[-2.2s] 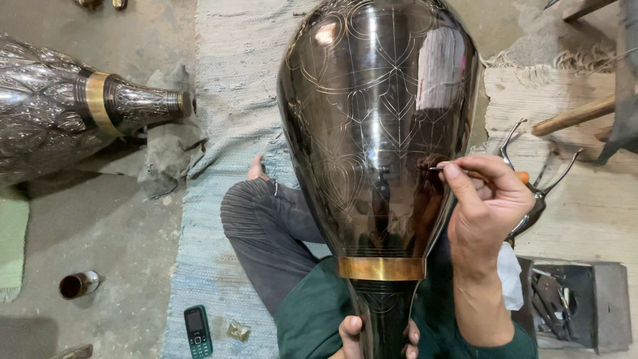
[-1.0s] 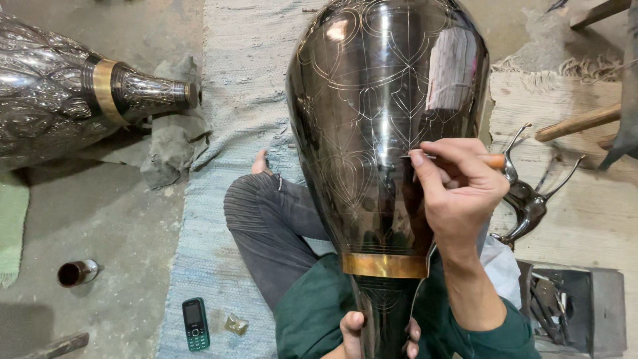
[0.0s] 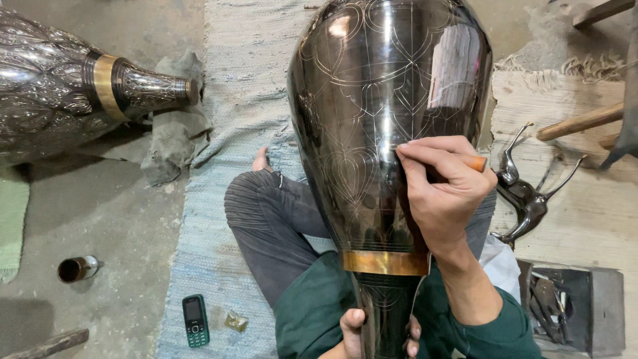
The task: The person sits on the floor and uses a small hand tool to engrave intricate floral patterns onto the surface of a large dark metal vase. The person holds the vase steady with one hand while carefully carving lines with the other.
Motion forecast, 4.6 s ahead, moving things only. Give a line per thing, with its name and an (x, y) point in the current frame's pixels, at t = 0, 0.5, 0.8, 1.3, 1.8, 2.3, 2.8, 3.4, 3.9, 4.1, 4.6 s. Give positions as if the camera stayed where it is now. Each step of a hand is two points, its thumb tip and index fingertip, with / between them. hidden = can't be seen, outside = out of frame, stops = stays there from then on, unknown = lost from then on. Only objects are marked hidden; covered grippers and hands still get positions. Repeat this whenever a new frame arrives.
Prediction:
large dark metal vase with fine line engravings and a brass band: (389, 144) (389, 143) (390, 143) (389, 139) (387, 129) (382, 123) stops
engraving tool with an orange wooden handle: (439, 157) (439, 156) (439, 155) (435, 153) (438, 142) (441, 141) (442, 141) (437, 138) (441, 139) stops

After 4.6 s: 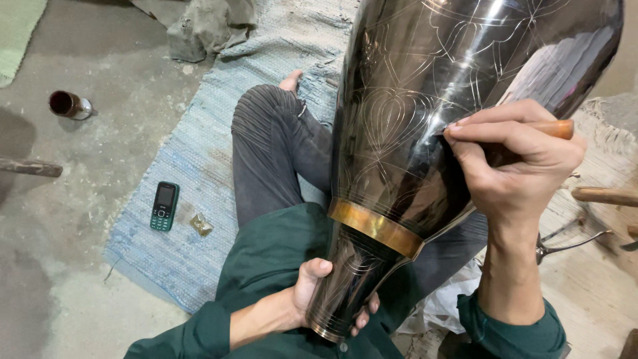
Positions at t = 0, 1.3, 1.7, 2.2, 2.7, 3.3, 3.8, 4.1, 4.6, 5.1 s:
large dark metal vase with fine line engravings and a brass band: (435, 101) (437, 103) (437, 104) (431, 112) (431, 112) (434, 121) (424, 142) stops
engraving tool with an orange wooden handle: (504, 132) (506, 147) (505, 152) (500, 162) (506, 161) (568, 151) (547, 152) (546, 152) (545, 155) (542, 166)
left hand: (325, 260)/(377, 280) (327, 257)/(379, 280) (326, 258)/(377, 280) (326, 259)/(375, 283) (328, 261)/(380, 283) (327, 261)/(377, 282) (325, 273)/(377, 288) stops
right hand: (458, 128)/(458, 130) (455, 140)/(460, 141) (452, 148)/(460, 148) (451, 160)/(458, 159) (455, 159)/(465, 158) (516, 148)/(540, 139) (501, 149)/(514, 145) (502, 151)/(511, 146) (499, 150)/(509, 149) (500, 154)/(505, 163)

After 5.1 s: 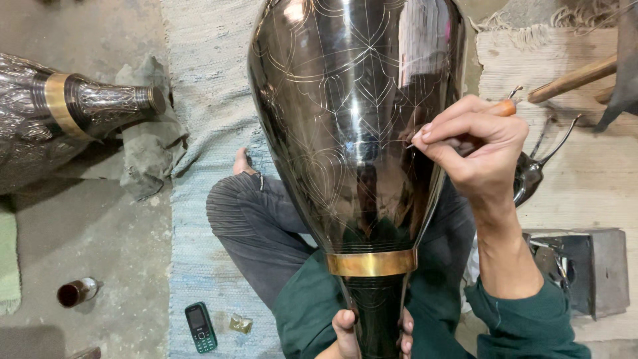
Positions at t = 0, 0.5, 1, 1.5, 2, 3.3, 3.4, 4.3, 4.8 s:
engraving tool with an orange wooden handle: (461, 127) (462, 141) (459, 150) (459, 160) (457, 169) (445, 191) (444, 194) (429, 212) (433, 175)
left hand: (347, 307)/(401, 288) (345, 309)/(400, 300) (346, 312)/(398, 292) (345, 309)/(399, 295) (346, 309)/(401, 295) (346, 309)/(404, 315) (346, 310)/(402, 311) (346, 310)/(403, 304) (343, 306)/(398, 301)
right hand: (420, 135)/(428, 143) (421, 142)/(428, 145) (421, 146)/(430, 149) (420, 155)/(429, 157) (419, 158)/(427, 166) (407, 178)/(415, 187) (406, 180)/(414, 188) (391, 199)/(396, 207) (399, 171)/(405, 167)

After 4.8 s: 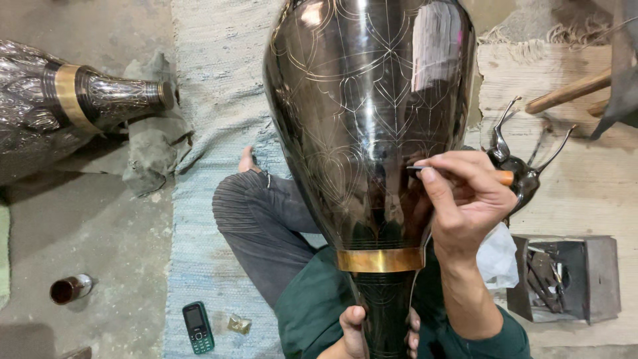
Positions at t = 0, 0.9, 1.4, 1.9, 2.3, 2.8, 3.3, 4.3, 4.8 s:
engraving tool with an orange wooden handle: (461, 173) (447, 163) (444, 162) (443, 160) (442, 160) (445, 162) (448, 167) (454, 182) (467, 132)
right hand: (425, 169)/(433, 164) (411, 152)/(413, 155) (407, 152)/(411, 154) (404, 154)/(410, 156) (403, 156)/(409, 158) (405, 161)/(410, 165) (411, 167)/(414, 171) (418, 184)/(421, 189) (423, 141)/(433, 137)

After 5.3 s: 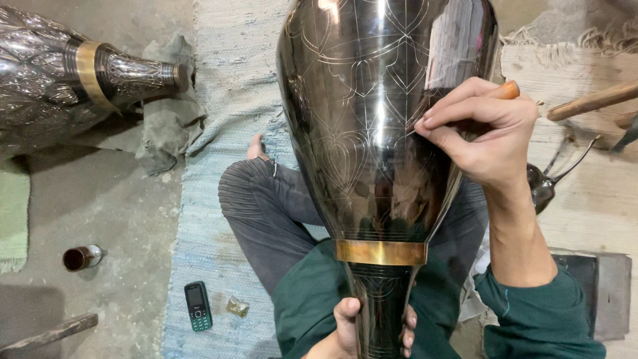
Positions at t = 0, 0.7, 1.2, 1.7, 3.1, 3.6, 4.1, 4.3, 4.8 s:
engraving tool with an orange wooden handle: (463, 112) (470, 117) (472, 127) (472, 141) (466, 167) (459, 180) (454, 196) (451, 197) (454, 192)
left hand: (353, 297)/(409, 287) (353, 296)/(407, 290) (353, 295)/(407, 292) (350, 295)/(407, 305) (351, 295)/(407, 296) (348, 296)/(404, 310) (346, 297)/(403, 310) (346, 297)/(403, 306) (348, 293)/(405, 304)
right hand: (420, 121)/(430, 124) (425, 121)/(434, 129) (430, 127)/(438, 137) (431, 137)/(438, 148) (426, 155)/(433, 167) (417, 169)/(426, 181) (411, 184)/(421, 191) (407, 185)/(417, 193) (412, 182)/(423, 189)

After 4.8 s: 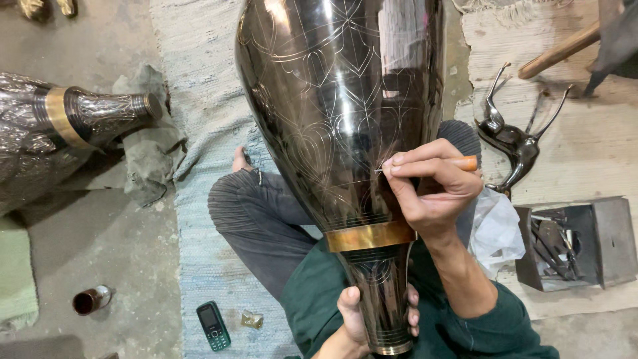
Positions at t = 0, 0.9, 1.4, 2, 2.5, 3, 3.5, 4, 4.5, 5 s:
engraving tool with an orange wooden handle: (427, 167) (433, 115) (435, 118) (419, 121) (418, 120) (415, 120) (417, 121) (420, 124) (422, 129) (428, 132)
left hand: (350, 285)/(408, 285) (356, 284)/(420, 293) (356, 284)/(416, 288) (353, 286)/(410, 300) (352, 284)/(409, 293) (350, 287)/(407, 288) (351, 284)/(410, 272) (351, 284)/(409, 284) (352, 282)/(411, 286) (353, 285)/(409, 277)
right hand: (385, 165)/(396, 170) (391, 113)/(398, 114) (392, 113)/(397, 120) (378, 122)/(384, 124) (376, 121)/(380, 124) (373, 123)/(381, 127) (374, 127)/(384, 133) (375, 131)/(387, 135) (380, 137)/(390, 140) (385, 142)/(393, 144)

